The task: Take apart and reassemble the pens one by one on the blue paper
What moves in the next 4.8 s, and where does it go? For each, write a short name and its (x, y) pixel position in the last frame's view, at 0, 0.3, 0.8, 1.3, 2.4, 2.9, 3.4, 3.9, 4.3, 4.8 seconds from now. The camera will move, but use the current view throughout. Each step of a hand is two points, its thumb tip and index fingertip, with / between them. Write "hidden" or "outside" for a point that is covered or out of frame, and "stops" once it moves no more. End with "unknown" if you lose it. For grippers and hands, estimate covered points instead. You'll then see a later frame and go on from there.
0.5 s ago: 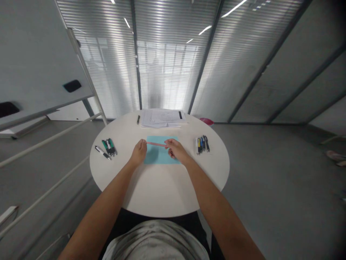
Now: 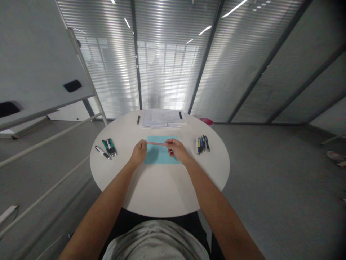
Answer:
pink pen barrel: (159, 144) (163, 142) (166, 143) (174, 143) (179, 142) (175, 140) (178, 141) (167, 145) stops
thin black ink refill: hidden (149, 143) (151, 146) (152, 147) (151, 150) (151, 150) (150, 149) (153, 151) (154, 151) (157, 148)
left hand: (146, 141)/(145, 148) (145, 143)/(147, 146) (148, 144)/(146, 146) (150, 147)/(149, 146) (148, 151)/(150, 150) stops
right hand: (165, 145)/(166, 143) (169, 142)/(171, 139) (171, 142)/(174, 140) (177, 139)/(180, 140) (181, 140)/(183, 134) (175, 136)/(174, 140) (178, 135)/(178, 142) (172, 147)/(169, 147) (165, 151)/(163, 149) (168, 148)/(168, 148)

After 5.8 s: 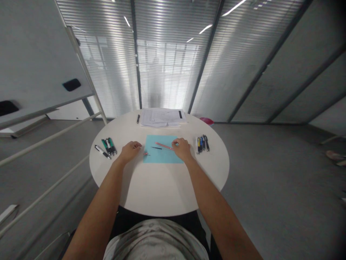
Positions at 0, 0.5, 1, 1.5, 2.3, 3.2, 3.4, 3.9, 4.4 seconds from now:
thin black ink refill: (156, 147) (156, 147) (156, 147) (157, 147) (156, 143) (145, 139) stops
left hand: (138, 148)/(140, 147) (139, 148)/(141, 147) (144, 153)/(147, 152) (148, 153)/(149, 153) (150, 146)/(150, 149) (144, 135)/(145, 138) stops
right hand: (174, 144)/(173, 144) (177, 143)/(175, 144) (169, 146)/(167, 145) (163, 149)/(163, 148) (163, 145)/(163, 146) (164, 147)/(161, 145) (161, 147)/(162, 147) (160, 144)/(157, 138) (160, 145)/(156, 142)

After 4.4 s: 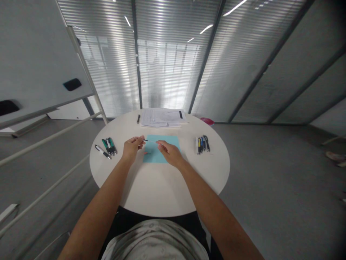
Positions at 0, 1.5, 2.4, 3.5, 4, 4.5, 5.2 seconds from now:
thin black ink refill: (144, 140) (160, 139) (157, 145) (156, 145) (157, 144) (156, 145) (155, 147)
small pink pen tip: (145, 153) hidden (148, 146) (153, 145) (153, 145) (153, 145) (125, 151)
left hand: (144, 137)/(144, 140) (150, 151)/(152, 148) (150, 146)/(151, 146) (154, 146)/(154, 146) stops

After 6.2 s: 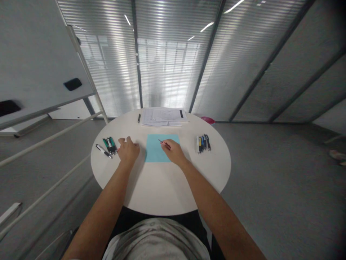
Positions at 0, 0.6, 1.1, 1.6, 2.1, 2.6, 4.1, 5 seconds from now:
green pen with black grip: (114, 144) (114, 144) (114, 144) (114, 144) (120, 141) (122, 140) (117, 142) (117, 142)
left hand: (135, 144)/(130, 138) (135, 147)/(128, 147) (133, 148)/(127, 146) (124, 147)/(126, 143) (121, 152)/(122, 148) (127, 149)/(126, 149) (157, 142)/(157, 142) (158, 143)/(157, 142)

